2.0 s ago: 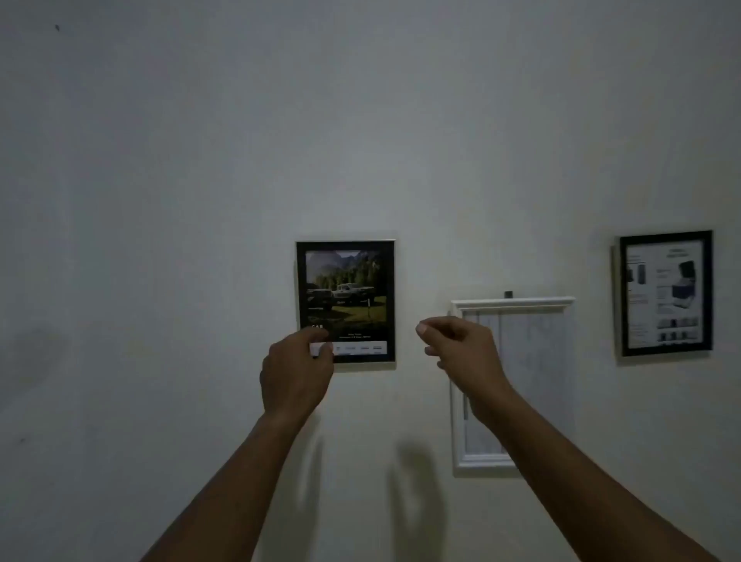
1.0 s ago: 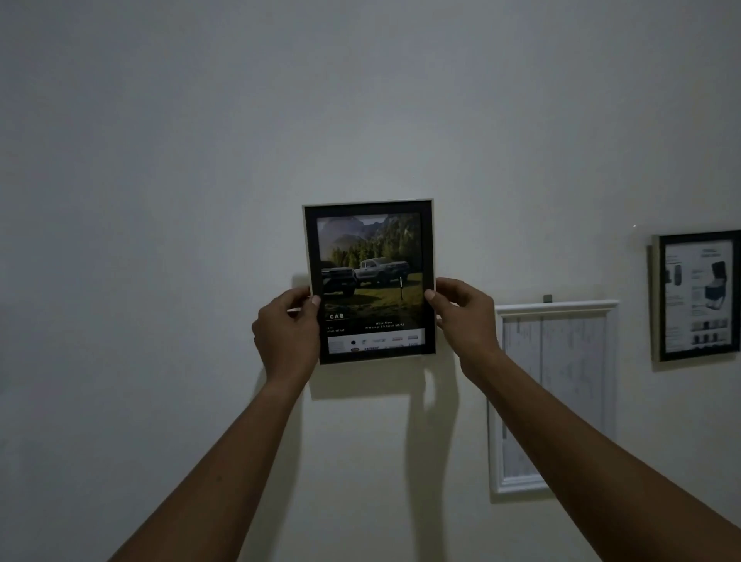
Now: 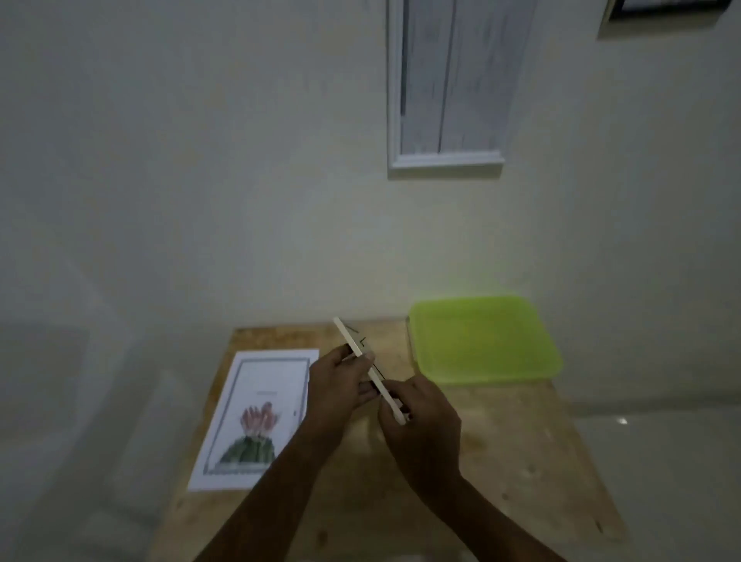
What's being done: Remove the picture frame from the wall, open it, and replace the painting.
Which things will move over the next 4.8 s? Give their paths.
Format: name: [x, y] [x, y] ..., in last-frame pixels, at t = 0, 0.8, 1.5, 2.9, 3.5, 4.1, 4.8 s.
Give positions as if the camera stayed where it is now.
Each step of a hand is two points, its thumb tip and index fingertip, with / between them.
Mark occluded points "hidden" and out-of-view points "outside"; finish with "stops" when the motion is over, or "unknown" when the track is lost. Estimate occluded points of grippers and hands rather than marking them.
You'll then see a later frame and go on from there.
black and grey picture frame: [370, 370] [397, 448] [391, 448] [388, 449] [384, 454] [375, 459] [388, 446]
brown backing board: hidden [398, 449] [393, 450] [391, 452] [388, 457] [379, 462] [393, 449]
left hand: [369, 358]/[372, 353] [357, 423]/[360, 434] [350, 442]/[352, 444] [380, 454]/[382, 424] [370, 460]/[375, 427] [363, 461]/[372, 428] [378, 450]/[373, 425]
right hand: [386, 403]/[380, 390] [436, 448]/[439, 440] [432, 440]/[433, 439] [435, 440]/[435, 460] [390, 405]/[389, 392] [386, 404]/[397, 405] [395, 439]/[404, 426]

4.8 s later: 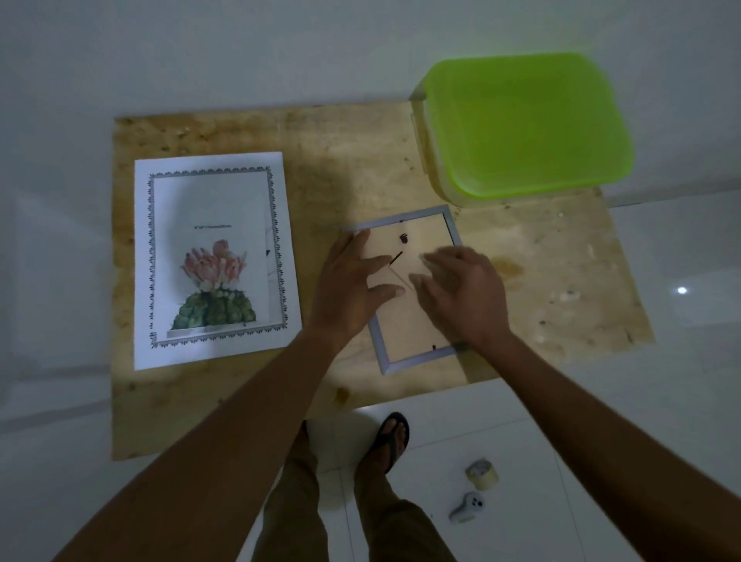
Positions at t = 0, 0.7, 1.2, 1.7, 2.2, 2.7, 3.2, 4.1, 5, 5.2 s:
brown backing board: [417, 286] [415, 286] [414, 287] [414, 287] [418, 286] [422, 284] [423, 285] [421, 284] [424, 282] [434, 268]
left hand: [399, 291]/[386, 258] [376, 298]/[361, 282] [382, 285]/[351, 261] [364, 296]/[349, 279] [422, 371]/[401, 334] [419, 366]/[394, 333] [420, 366]/[392, 336] [379, 331]/[363, 299] [379, 326]/[370, 282] [375, 325]/[372, 281]
right hand: [421, 275]/[430, 256] [420, 301]/[424, 285] [419, 301]/[423, 284] [419, 302]/[424, 285] [443, 356]/[439, 335] [440, 357]/[435, 342] [441, 357]/[438, 349] [424, 301]/[437, 286] [410, 287]/[430, 259] [423, 275]/[442, 245]

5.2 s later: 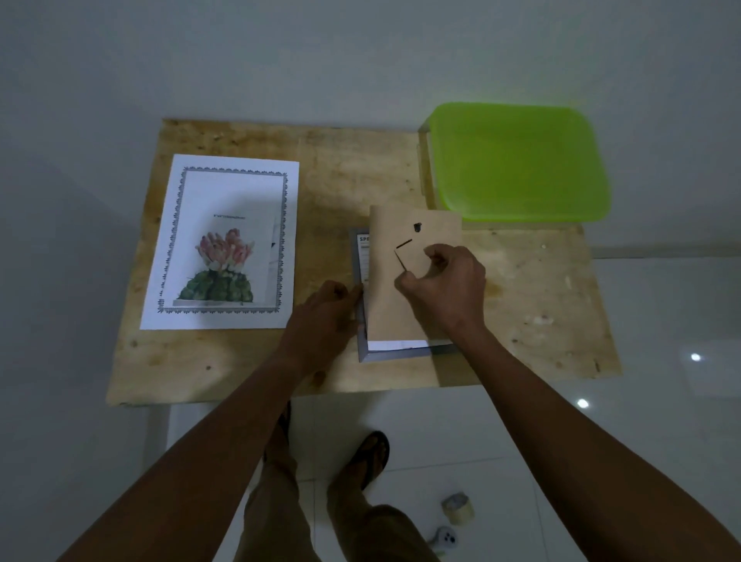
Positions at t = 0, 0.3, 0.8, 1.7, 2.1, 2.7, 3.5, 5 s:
black and grey picture frame: [405, 292] [404, 293] [403, 290] [403, 291] [402, 288] [400, 289] [417, 278] [406, 289]
brown backing board: [417, 275] [461, 282] [499, 309] [500, 302] stops
car print with specification text on back: [366, 284] [366, 284] [366, 284] [366, 284] [366, 284] [399, 288] [420, 278] [423, 284]
left hand: [358, 319]/[360, 280] [369, 319]/[364, 281] [360, 322]/[354, 282] [358, 320]/[352, 283] [359, 320]/[353, 281] [359, 318]/[346, 281] [387, 293]/[393, 272] [367, 310]/[372, 297]
right hand: [404, 277]/[426, 255] [452, 280]/[471, 256] [491, 305]/[504, 296] [411, 274]/[414, 261] [388, 272]/[402, 247] [389, 275]/[407, 254] [399, 286]/[410, 272] [415, 305]/[410, 315]

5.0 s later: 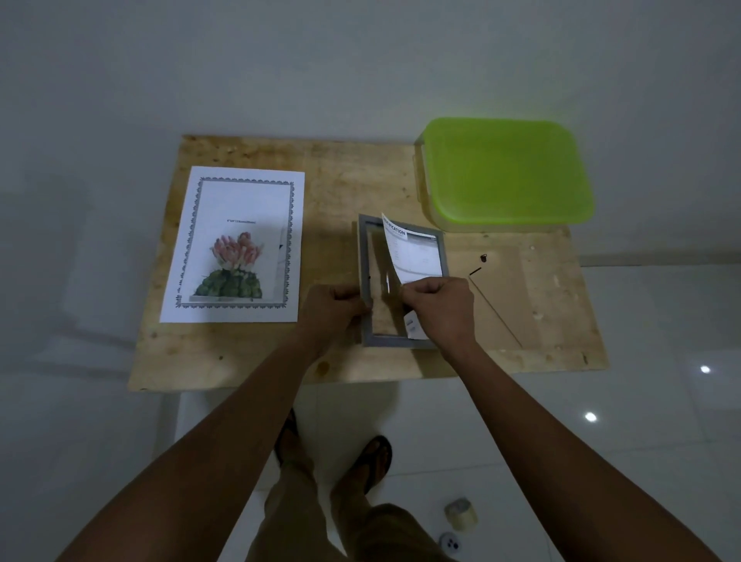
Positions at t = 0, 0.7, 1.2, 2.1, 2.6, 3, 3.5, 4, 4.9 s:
black and grey picture frame: [402, 284] [405, 289] [404, 292] [397, 293] [398, 294] [399, 292] [395, 296] stops
car print with specification text on back: [416, 275] [422, 240] [469, 234] [562, 295] stops
left hand: [367, 304]/[372, 292] [357, 311]/[351, 300] [359, 312]/[354, 304] [359, 310]/[347, 304] [362, 311]/[348, 303] [360, 312]/[348, 304] [354, 316]/[345, 306] [279, 285]/[274, 274] [211, 272]/[189, 259]
right hand: [410, 297]/[405, 306] [468, 251]/[458, 252] [508, 250]/[499, 249] [548, 327]/[548, 338] [547, 320]/[541, 326] [541, 323]/[536, 329] [426, 327]/[432, 314] [335, 289]/[343, 276] [254, 263]/[269, 259]

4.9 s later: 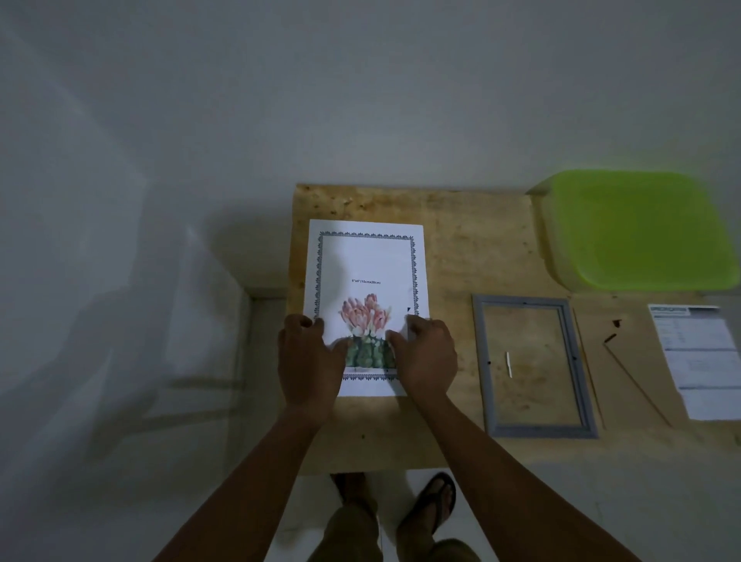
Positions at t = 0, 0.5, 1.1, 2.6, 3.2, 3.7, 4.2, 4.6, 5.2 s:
flowering cactus print: [366, 308] [366, 307] [423, 294] [547, 352] [582, 343] [608, 341] [570, 352] [553, 351] [549, 367]
left hand: [346, 340]/[319, 324] [346, 340]/[323, 325] [372, 313]/[373, 311] [502, 363]/[493, 356] [535, 347]/[520, 337] [575, 333]/[577, 318] [527, 350]/[522, 322] [510, 342]/[500, 323] [496, 364]/[489, 350]
right hand: [390, 331]/[402, 325] [406, 321]/[404, 313] [464, 319]/[462, 316] [582, 370]/[588, 369] [613, 353]/[617, 350] [629, 346]/[623, 338] [587, 355]/[592, 355] [570, 358]/[578, 362] [576, 378]/[578, 358]

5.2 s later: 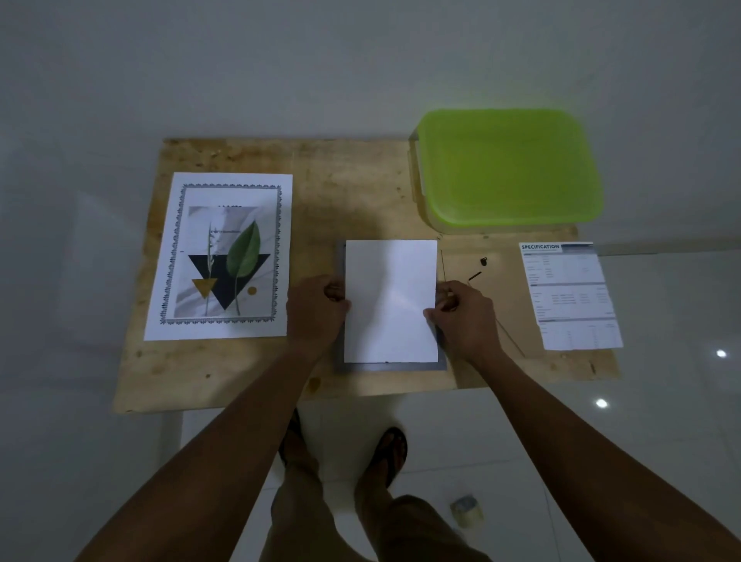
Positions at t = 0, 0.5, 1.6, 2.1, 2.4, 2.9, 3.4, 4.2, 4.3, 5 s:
brown backing board: [491, 301] [491, 301] [489, 305] [444, 307] [393, 305] [387, 303] stops
left hand: [347, 303]/[342, 290] [350, 310]/[347, 284] [356, 321]/[336, 311] [347, 319]/[334, 304] [339, 317]/[333, 303] [334, 318]/[331, 302] [335, 317]/[332, 300] [359, 336]/[338, 305] [367, 340]/[340, 304] [364, 342]/[339, 311]
right hand: [429, 313]/[431, 295] [422, 313]/[422, 289] [483, 306]/[500, 316] [440, 304]/[454, 292] [390, 306]/[416, 314] [376, 299]/[394, 307] [384, 300]/[399, 283] [409, 333]/[419, 307] [394, 354]/[401, 333] [383, 360]/[389, 346]

